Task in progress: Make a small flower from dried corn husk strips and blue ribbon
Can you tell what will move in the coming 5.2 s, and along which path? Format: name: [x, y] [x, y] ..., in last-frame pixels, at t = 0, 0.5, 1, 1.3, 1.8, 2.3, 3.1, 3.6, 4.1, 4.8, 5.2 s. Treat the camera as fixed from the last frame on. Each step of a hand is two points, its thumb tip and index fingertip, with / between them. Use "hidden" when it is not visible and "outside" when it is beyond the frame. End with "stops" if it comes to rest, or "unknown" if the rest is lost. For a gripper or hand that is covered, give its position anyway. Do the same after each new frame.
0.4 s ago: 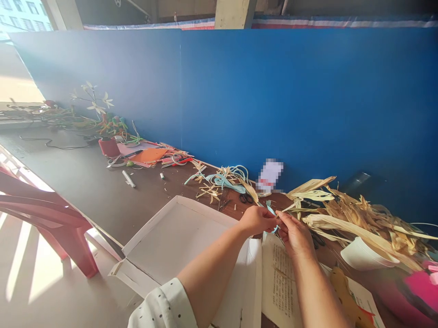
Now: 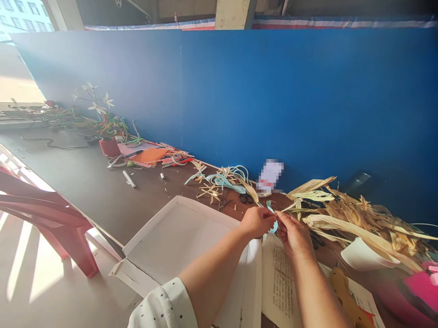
left hand: [276, 218]/[275, 222] [274, 217]/[274, 224] [275, 214]/[275, 219] [276, 217]/[276, 221] [279, 218]/[278, 222] [282, 219]/[282, 221] [275, 226]/[271, 224] [276, 224]/[278, 227] [273, 225]/[274, 224] [274, 227]/[272, 230] [270, 217]/[272, 219]
right hand: [276, 212]/[278, 213] [278, 211]/[279, 213] [276, 211]/[276, 209] [282, 211]/[279, 209] [284, 211]/[283, 210] [284, 210]/[290, 220] [282, 211]/[291, 222] [292, 211]/[294, 214] [293, 212]/[295, 215] [296, 212]/[296, 216] [306, 212]/[319, 216]

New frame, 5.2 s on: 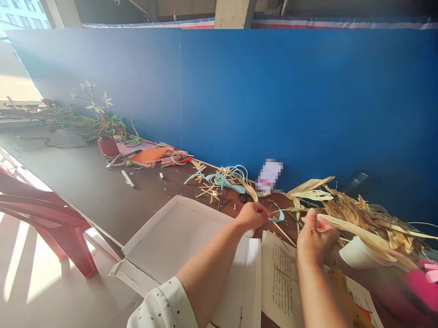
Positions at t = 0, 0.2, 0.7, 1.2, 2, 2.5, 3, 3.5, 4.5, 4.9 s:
left hand: [270, 216]/[271, 218] [269, 214]/[271, 216] [266, 209]/[267, 212] [274, 212]/[274, 216] [274, 215]/[274, 213] [269, 211]/[272, 212] [270, 210]/[273, 204] [273, 213]/[275, 212] [274, 216]/[274, 215] [274, 220]/[275, 219]
right hand: [305, 211]/[318, 215] [288, 212]/[292, 201] [275, 215]/[276, 217] [279, 213]/[275, 214] [281, 212]/[277, 213] [272, 216]/[272, 219] [274, 216]/[274, 217] [274, 214]/[274, 215] [275, 215]/[276, 215] [277, 215]/[279, 213]

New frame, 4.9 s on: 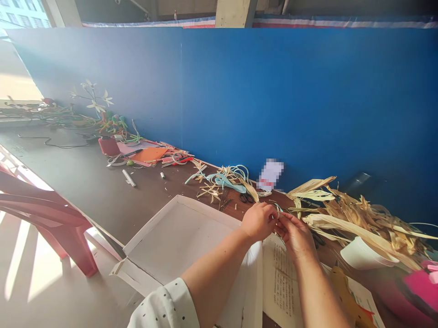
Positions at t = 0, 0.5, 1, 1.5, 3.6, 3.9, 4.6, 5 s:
left hand: [275, 220]/[277, 219] [273, 200]/[273, 208] [275, 215]/[279, 206] [269, 209]/[271, 213] [268, 203]/[271, 205] [267, 203]/[270, 205] stops
right hand: [279, 215]/[281, 213] [288, 212]/[289, 211] [281, 213]/[281, 211] stops

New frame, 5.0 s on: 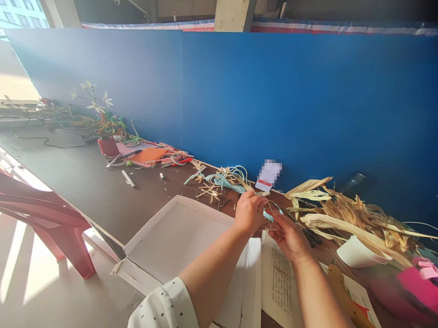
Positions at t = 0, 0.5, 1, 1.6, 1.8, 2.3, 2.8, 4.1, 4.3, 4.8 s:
left hand: [264, 200]/[267, 202] [265, 202]/[268, 203] [272, 207]/[274, 209] [275, 217]/[277, 218] [275, 217]/[275, 220] [276, 219]/[277, 220] [272, 206]/[272, 204] [265, 197]/[261, 203] [271, 204]/[266, 209] [270, 202]/[265, 208]
right hand: [273, 212]/[267, 209] [275, 212]/[269, 211] [272, 212]/[271, 211] [281, 210]/[276, 210] [279, 210]/[275, 209] [280, 212]/[278, 210] [280, 212]/[280, 210] [288, 209]/[286, 207] [281, 209]/[275, 207] [268, 216]/[266, 214]

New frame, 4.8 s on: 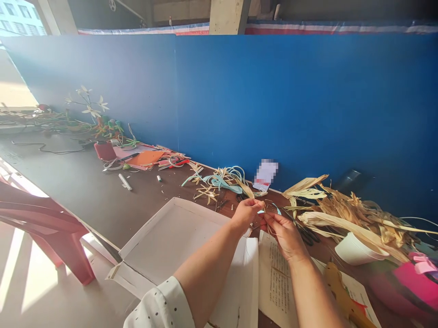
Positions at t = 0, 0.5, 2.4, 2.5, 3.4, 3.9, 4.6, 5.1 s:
black-handled scissors: [308, 235] [308, 235] hidden hidden [272, 223] [280, 221] [286, 220] [292, 236]
left hand: [266, 202]/[262, 208] [266, 200]/[266, 204] [269, 202]/[265, 206] [268, 202]/[264, 206] [255, 192]/[252, 194] [258, 196]/[256, 197] [260, 197]/[258, 200] [265, 200]/[261, 203]
right hand: [264, 215]/[263, 214] [268, 212]/[266, 211] [302, 229]/[301, 227] [298, 228]/[299, 225] [271, 223]/[265, 220] [274, 221]/[271, 218] [281, 214]/[276, 219] [288, 233]/[302, 229]

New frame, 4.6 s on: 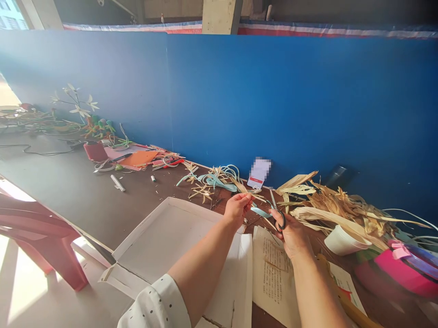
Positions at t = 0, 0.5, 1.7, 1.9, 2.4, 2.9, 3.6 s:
corn husk strip flower with light blue ribbon: [260, 210] [263, 211] [268, 214] stops
black-handled scissors: [278, 215] [285, 231] hidden hidden hidden hidden hidden
left hand: [253, 194]/[252, 197] [257, 197]/[254, 200] [271, 218]/[268, 218] [271, 219]/[268, 220] [269, 220]/[271, 224] [272, 217]/[270, 219] [269, 216]/[272, 221]
right hand: [273, 210]/[269, 215] [280, 228]/[294, 224] [271, 208]/[271, 208] [274, 207]/[274, 207] [278, 205]/[276, 208] [270, 207]/[270, 206] [273, 206]/[276, 209]

